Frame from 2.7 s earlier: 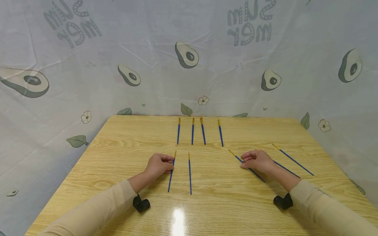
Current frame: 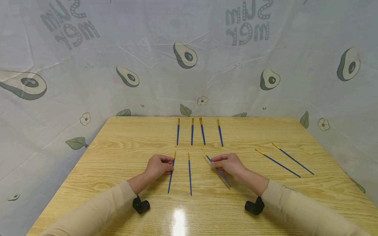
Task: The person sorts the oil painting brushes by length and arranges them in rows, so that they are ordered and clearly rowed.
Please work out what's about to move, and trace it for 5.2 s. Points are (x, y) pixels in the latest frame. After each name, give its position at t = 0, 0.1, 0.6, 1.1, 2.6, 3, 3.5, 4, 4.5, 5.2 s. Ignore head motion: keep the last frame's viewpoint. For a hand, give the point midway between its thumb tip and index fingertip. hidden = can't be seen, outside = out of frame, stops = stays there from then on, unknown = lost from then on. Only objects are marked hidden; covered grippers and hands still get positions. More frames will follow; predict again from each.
thin blue paintbrush: (216, 168) (215, 168) (211, 171) stops
right hand: (215, 162) (214, 163) (212, 165) (210, 167) (211, 166) (213, 164) (233, 157) (256, 151) (272, 148) (272, 153)

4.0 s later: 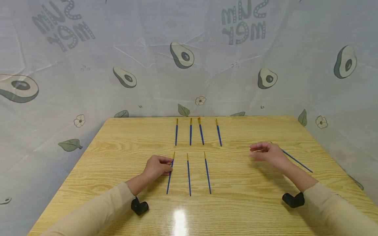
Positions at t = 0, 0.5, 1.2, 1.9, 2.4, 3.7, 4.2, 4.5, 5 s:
thin blue paintbrush: (276, 162) (276, 162) (276, 162) (277, 162) (277, 161) (257, 162) (242, 165) (233, 167) (224, 169)
right hand: (254, 151) (270, 147) (270, 152) (269, 155) (269, 155) (249, 153) (238, 152) (232, 154) (225, 159)

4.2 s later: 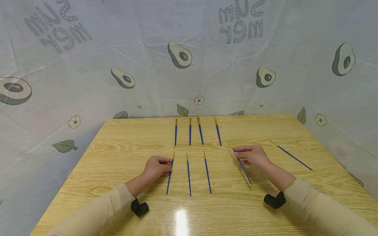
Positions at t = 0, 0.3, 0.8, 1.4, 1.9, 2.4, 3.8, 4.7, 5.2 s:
thin blue paintbrush: (241, 164) (233, 167) (224, 169) (222, 172) stops
right hand: (237, 151) (232, 154) (225, 159) (222, 162) (222, 163) (222, 164) (229, 154) (259, 143) (278, 140)

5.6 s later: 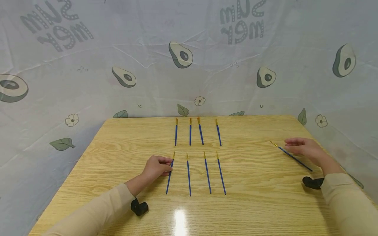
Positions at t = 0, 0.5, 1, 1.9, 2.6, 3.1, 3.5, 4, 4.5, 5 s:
thin blue paintbrush: (291, 156) (291, 156) (291, 156) (292, 157) (291, 157) (280, 156) (266, 158) (249, 166) (241, 172) (240, 173)
right hand: (288, 144) (287, 149) (285, 149) (285, 151) (285, 151) (275, 149) (261, 150) (248, 159) (241, 165) (240, 166)

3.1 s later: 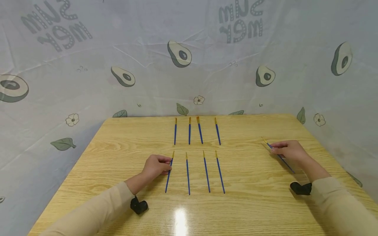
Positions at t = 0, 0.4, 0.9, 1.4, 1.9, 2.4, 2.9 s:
thin blue paintbrush: (278, 155) (264, 156) (248, 165) (240, 170) (239, 171) (239, 172) hidden
right hand: (274, 147) (260, 149) (247, 157) (240, 163) stops

